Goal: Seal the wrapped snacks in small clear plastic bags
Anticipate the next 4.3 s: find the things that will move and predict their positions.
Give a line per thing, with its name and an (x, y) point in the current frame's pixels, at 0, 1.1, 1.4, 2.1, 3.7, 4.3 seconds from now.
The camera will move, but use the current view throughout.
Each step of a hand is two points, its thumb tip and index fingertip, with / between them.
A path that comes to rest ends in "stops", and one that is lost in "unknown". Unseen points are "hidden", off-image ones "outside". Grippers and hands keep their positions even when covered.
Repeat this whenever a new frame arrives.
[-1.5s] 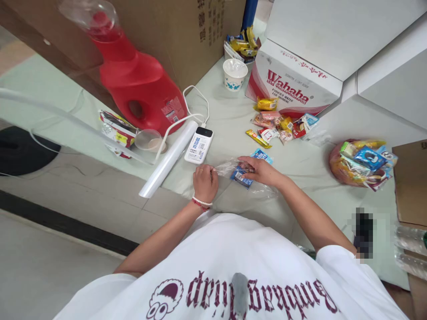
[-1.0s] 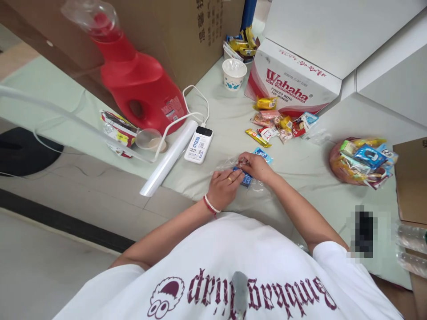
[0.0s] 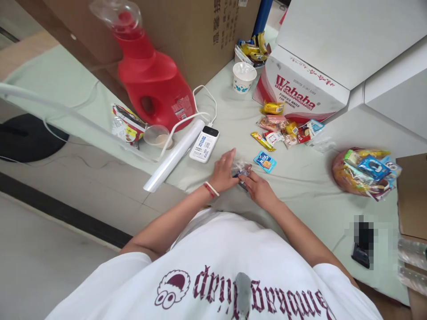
dark blue snack packet: (243, 180) (241, 180) (240, 180) (254, 184) (322, 155) (323, 157)
clear plastic snack wrap: (242, 172) (238, 176) (236, 171) (254, 176) (322, 155) (323, 157)
left hand: (239, 176)/(235, 149) (227, 162)/(227, 163) (228, 157)/(229, 156) (252, 182)/(261, 179) (237, 190)/(241, 188) (236, 191)/(239, 190)
right hand: (244, 184)/(235, 178) (248, 184)/(238, 171) (247, 184)/(236, 178) (254, 195)/(245, 189) (326, 156)/(327, 153) (348, 180)/(349, 173)

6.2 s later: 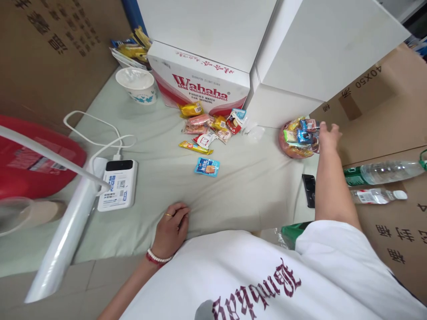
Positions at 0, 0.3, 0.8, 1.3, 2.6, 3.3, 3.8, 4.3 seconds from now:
red bowl of wrapped snacks: (298, 140) (299, 137) (305, 138) (307, 137) (309, 124) stops
patterned paper cup: (137, 85) (137, 85) (137, 85) (137, 85) (139, 83) (211, 178) (215, 179) (224, 178)
crumpled white plastic wad: (135, 78) (135, 78) (135, 78) (135, 78) (136, 76) (209, 176) (232, 165) (267, 128)
left hand: (186, 216)/(191, 211) (186, 215)/(191, 211) (186, 215)/(191, 212) (185, 215)/(191, 212) (146, 102)/(143, 87) (201, 194)/(212, 189) (201, 194)/(210, 180) (211, 194)/(219, 196)
right hand: (325, 126)/(326, 126) (288, 149)/(288, 145) (302, 157)/(301, 152) (297, 152)/(299, 149) (268, 172)/(265, 171) (212, 180)/(203, 175) (229, 169)/(226, 161) (276, 128)/(281, 126)

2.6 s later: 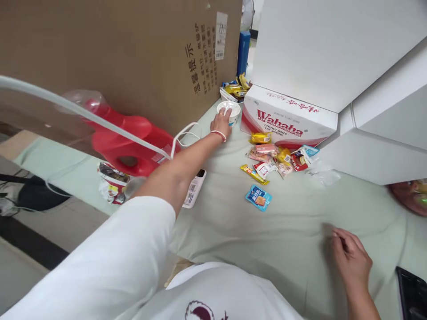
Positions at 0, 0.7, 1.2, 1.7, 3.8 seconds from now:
patterned paper cup: (230, 113) (264, 218) (270, 221) (283, 227) outside
crumpled white plastic wad: (230, 108) (261, 211) (294, 214) (345, 175) (345, 175)
left hand: (228, 126)/(230, 115) (247, 226)/(259, 225) (247, 225)/(261, 216) (258, 233)/(265, 238) (237, 224)/(241, 223)
right hand: (334, 234)/(329, 230) (262, 216)/(254, 205) (289, 217)/(287, 205) (364, 181)/(371, 180) outside

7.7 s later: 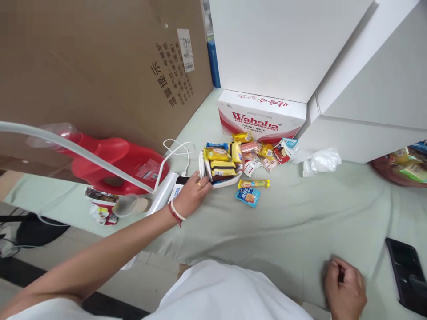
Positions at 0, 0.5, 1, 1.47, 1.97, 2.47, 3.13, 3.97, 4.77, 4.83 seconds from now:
white square bowl: (221, 169) (256, 148) (263, 152) (258, 174) (425, 181) (373, 190) stops
bunch of assorted snack packets: (222, 162) (235, 160) (247, 157) (257, 156) stops
clear plastic sheet: (308, 166) (308, 166) (308, 166) (308, 166) (308, 166) (308, 166) (280, 199) (256, 225) (253, 230) (253, 234)
light blue snack packet: hidden (210, 159) (210, 159) (210, 159) (215, 156) (222, 157) (231, 158) stops
left hand: (210, 185)/(211, 193) (237, 146)/(232, 152) (237, 157)/(236, 155) (243, 189)/(240, 186) (210, 148)/(210, 145) (240, 151)/(237, 147) (243, 228)/(243, 217) (256, 221)/(254, 221) (245, 221)/(242, 223) (242, 217)/(239, 219)
right hand: (332, 265)/(332, 261) (333, 264)/(331, 261) (334, 252)/(332, 248) (289, 212)/(282, 195) (407, 209)/(414, 214) (351, 193)/(352, 184) (281, 207)/(285, 210) (265, 226)/(264, 224) (258, 230)/(260, 231) (261, 231)/(265, 233)

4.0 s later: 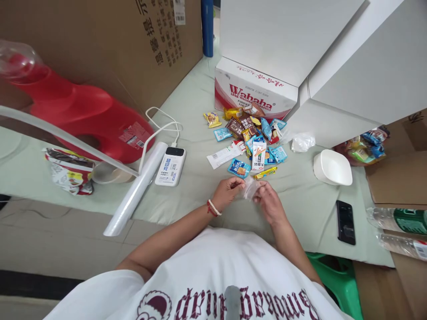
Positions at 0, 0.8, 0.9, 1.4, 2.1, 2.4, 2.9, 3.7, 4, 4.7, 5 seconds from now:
clear plastic sheet: (250, 188) (247, 192) (248, 194) (246, 195) (246, 203) (247, 210) (245, 203) (244, 206) (246, 210) (253, 205) (253, 204)
left hand: (250, 185)/(246, 187) (242, 184)/(236, 188) (238, 181)/(233, 186) (246, 196)/(239, 184) (250, 197)/(243, 199) (230, 197)/(226, 197) (226, 211)/(223, 210) (255, 192)/(248, 185) (253, 186)/(251, 189) (249, 196)/(247, 197) (246, 200)/(247, 200)
right hand: (258, 187)/(255, 188) (251, 192)/(252, 194) (254, 192)/(255, 196) (259, 193)/(258, 195) (250, 204)/(252, 203) (262, 209)/(264, 211) (258, 192)/(257, 196) (256, 202)/(251, 192) (258, 206)/(254, 193) (274, 186)/(268, 185) (275, 183)/(269, 187)

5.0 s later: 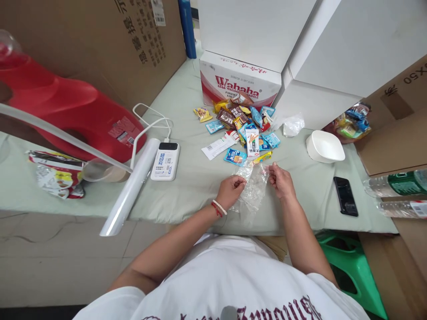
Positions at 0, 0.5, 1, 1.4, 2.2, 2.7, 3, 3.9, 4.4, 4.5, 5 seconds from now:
clear plastic sheet: (253, 187) (254, 190) (254, 192) (253, 196) (244, 174) (251, 178) (247, 182) (240, 192) (245, 195) stops
left hand: (246, 184)/(246, 185) (248, 183)/(251, 184) (255, 179)/(256, 182) (259, 172)/(257, 174) (210, 148)/(212, 151) (235, 184)/(249, 178) (216, 192)/(217, 195) (218, 214)/(230, 182) (219, 206)/(226, 194) (220, 208)/(226, 193) (220, 209)/(226, 193)
right hand: (272, 162)/(266, 169) (268, 168)/(269, 171) (267, 168)/(265, 171) (258, 174)/(254, 175) (278, 154)/(275, 157) (258, 171)/(265, 163) (277, 182)/(279, 174) (253, 210)/(246, 199) (279, 146)/(268, 134) (276, 145)/(271, 138) (270, 150)/(269, 139)

